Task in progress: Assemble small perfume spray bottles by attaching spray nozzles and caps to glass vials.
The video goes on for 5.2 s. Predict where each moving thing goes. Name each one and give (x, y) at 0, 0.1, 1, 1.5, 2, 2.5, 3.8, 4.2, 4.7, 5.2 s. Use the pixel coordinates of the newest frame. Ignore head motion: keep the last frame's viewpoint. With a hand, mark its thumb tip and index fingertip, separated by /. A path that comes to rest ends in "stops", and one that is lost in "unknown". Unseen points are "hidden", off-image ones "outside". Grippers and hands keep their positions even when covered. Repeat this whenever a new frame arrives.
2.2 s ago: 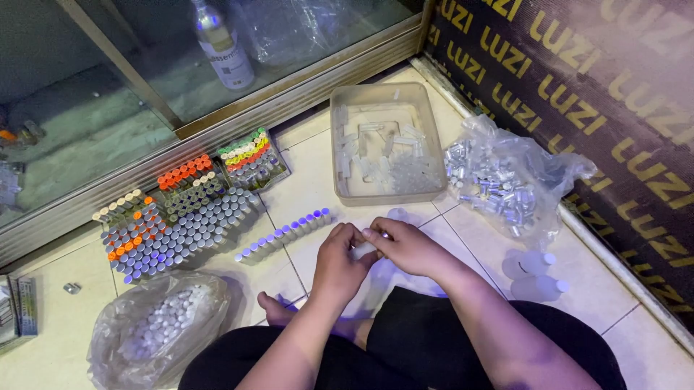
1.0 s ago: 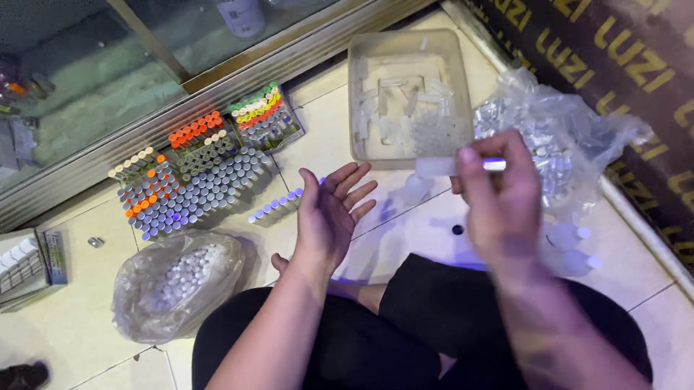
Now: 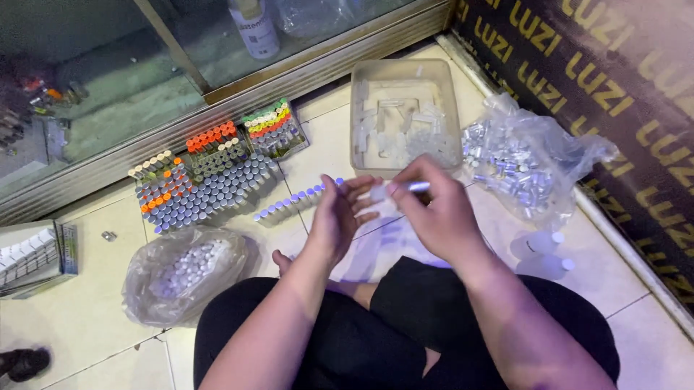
frosted glass spray vial: (385, 192) (380, 200) (417, 189) (362, 227) (419, 183) (356, 229) (356, 230) (367, 233) (429, 165) (374, 232)
silver metal cap: (419, 186) (414, 197) (453, 185) (383, 220) (452, 178) (382, 220) (377, 225) (410, 211) (460, 191) (393, 235)
left hand: (322, 176)/(372, 179) (314, 177)/(365, 178) (307, 179)/(361, 176) (326, 180)/(379, 183) (300, 178)/(351, 174) (313, 180)/(371, 176) (311, 178)/(377, 174) (307, 184)/(374, 179) (308, 181)/(368, 177) (315, 181)/(379, 177)
right hand: (388, 198)/(388, 193) (392, 198)/(393, 193) (419, 197)/(416, 191) (366, 220)/(371, 217) (413, 187)/(420, 177) (372, 224)/(370, 221) (382, 234)/(378, 227) (371, 234)/(374, 233) (364, 238)/(364, 225) (382, 240)/(379, 233)

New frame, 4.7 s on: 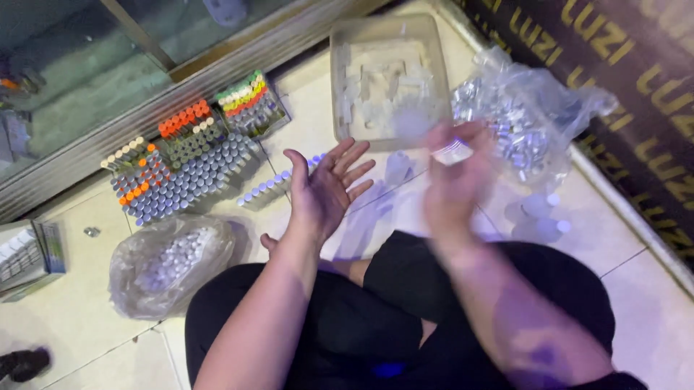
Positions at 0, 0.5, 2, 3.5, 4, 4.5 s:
frosted glass spray vial: (418, 125) (363, 203) (409, 142) (373, 199) (378, 164) (387, 176)
silver metal cap: (452, 151) (383, 204) (439, 164) (398, 198) (412, 175) (418, 172)
right hand: (352, 211)/(352, 196) (372, 210)/(369, 203) (398, 153)/(414, 153) (375, 200)/(371, 196) (390, 159)/(404, 159) (396, 176)/(392, 173)

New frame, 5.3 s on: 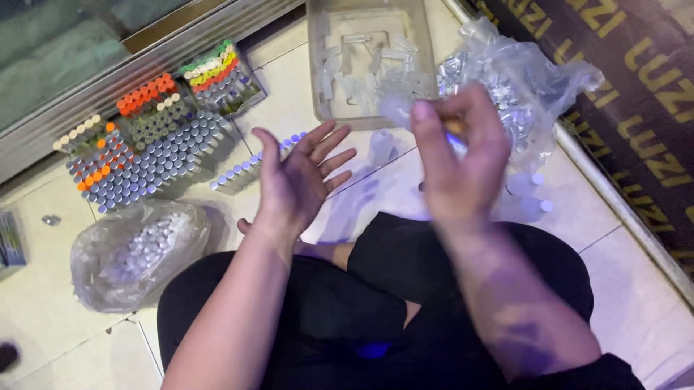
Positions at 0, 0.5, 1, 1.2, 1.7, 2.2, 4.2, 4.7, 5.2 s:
frosted glass spray vial: (403, 110) (342, 195) (387, 137) (361, 179) (337, 185) (352, 182) (339, 200) (376, 126) (335, 193)
silver metal cap: (452, 134) (368, 188) (419, 160) (396, 176) (360, 185) (393, 179) (360, 200) (426, 153) (357, 197)
left hand: (248, 132)/(335, 122) (265, 135)/(348, 126) (264, 128)/(346, 122) (268, 135)/(345, 131) (264, 124)/(354, 116) (256, 134)/(341, 125) (265, 135)/(349, 129) (247, 126)/(327, 113) (261, 135)/(343, 127)
right hand: (421, 108)/(433, 114) (350, 187)/(359, 189) (375, 139)/(385, 149) (361, 180)/(367, 189) (367, 168)/(374, 166) (356, 183)/(356, 183) (336, 193)/(348, 200) (357, 155)/(358, 157) (331, 192)/(339, 196)

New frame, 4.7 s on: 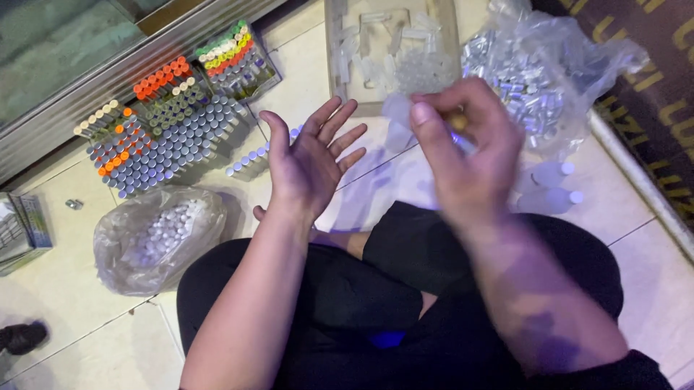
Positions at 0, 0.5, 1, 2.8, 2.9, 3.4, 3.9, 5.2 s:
frosted glass spray vial: (403, 112) (358, 183) (416, 102) (352, 187) (390, 168) (339, 187) (405, 135) (385, 150)
silver metal cap: (458, 141) (380, 187) (469, 141) (373, 191) (432, 170) (362, 192) (428, 144) hidden
left hand: (268, 112)/(350, 98) (282, 122)/(367, 114) (270, 112)/(348, 104) (276, 118)/(369, 107) (271, 116)/(356, 109) (276, 114)/(375, 110) (255, 112)/(333, 99) (267, 114)/(343, 103)
right hand: (383, 143)/(384, 145) (353, 181)/(361, 185) (395, 144)/(393, 140) (347, 187)/(348, 188) (381, 173)/(377, 173) (356, 191)/(352, 186) (389, 145)/(390, 144) (381, 137)/(394, 141)

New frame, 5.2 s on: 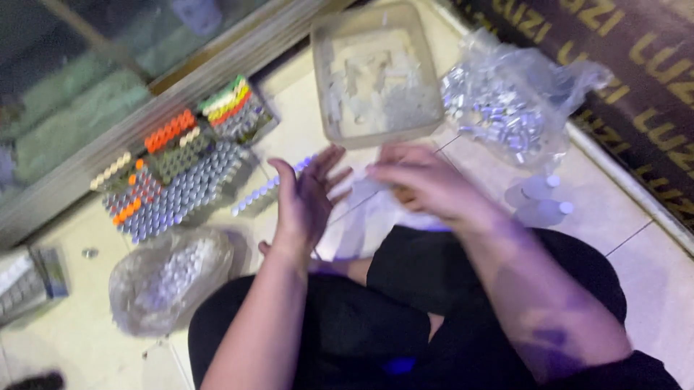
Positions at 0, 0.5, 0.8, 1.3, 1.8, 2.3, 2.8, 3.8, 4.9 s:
frosted glass spray vial: (372, 184) (349, 199) (396, 163) (355, 200) (333, 214) (409, 128) (411, 141) (370, 188) (364, 192)
silver metal cap: hidden (374, 201) (431, 184) (388, 203) (353, 219) (442, 123) (427, 105) hidden (385, 178)
left hand: (265, 162)/(333, 146) (257, 157)/(330, 138) (252, 159)/(320, 141) (269, 171)/(344, 155) (261, 159)/(329, 143) (298, 159)/(317, 163) (311, 163)/(320, 165) (369, 190)/(381, 204) (373, 196)/(376, 196)
right hand: (366, 173)/(379, 176) (363, 181)/(368, 187) (371, 165)/(385, 174) (351, 188)/(363, 196) (340, 198)/(343, 210) (413, 139)/(410, 117) (409, 130)/(408, 116) (360, 170)/(362, 170) (384, 186)/(374, 175)

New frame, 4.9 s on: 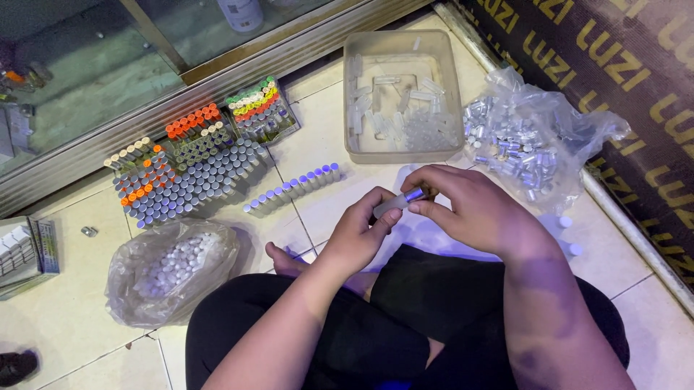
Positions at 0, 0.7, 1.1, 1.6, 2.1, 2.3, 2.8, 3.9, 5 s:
frosted glass spray vial: (390, 206) (381, 203) (387, 201) (386, 193) (377, 191) (372, 191) (359, 182) (350, 185) (351, 182)
silver metal cap: (413, 195) (403, 193) (410, 188) (411, 181) (406, 178) (396, 172) (368, 163) (391, 261) (381, 262)
left hand: (397, 210)/(399, 211) (393, 209)/(388, 200) (394, 210)/(389, 198) (388, 202)/(381, 189) (380, 200)/(371, 188) (376, 199)/(370, 186) (361, 187)/(374, 191) (364, 185)/(350, 192) (361, 186)/(350, 182)
right hand: (414, 203)/(404, 190) (402, 201)/(403, 190) (409, 201)/(400, 187) (409, 196)/(399, 173) (398, 181)/(392, 177) (379, 169)/(381, 177) (349, 171)/(348, 146) (368, 245)/(351, 175) (364, 256)/(349, 168)

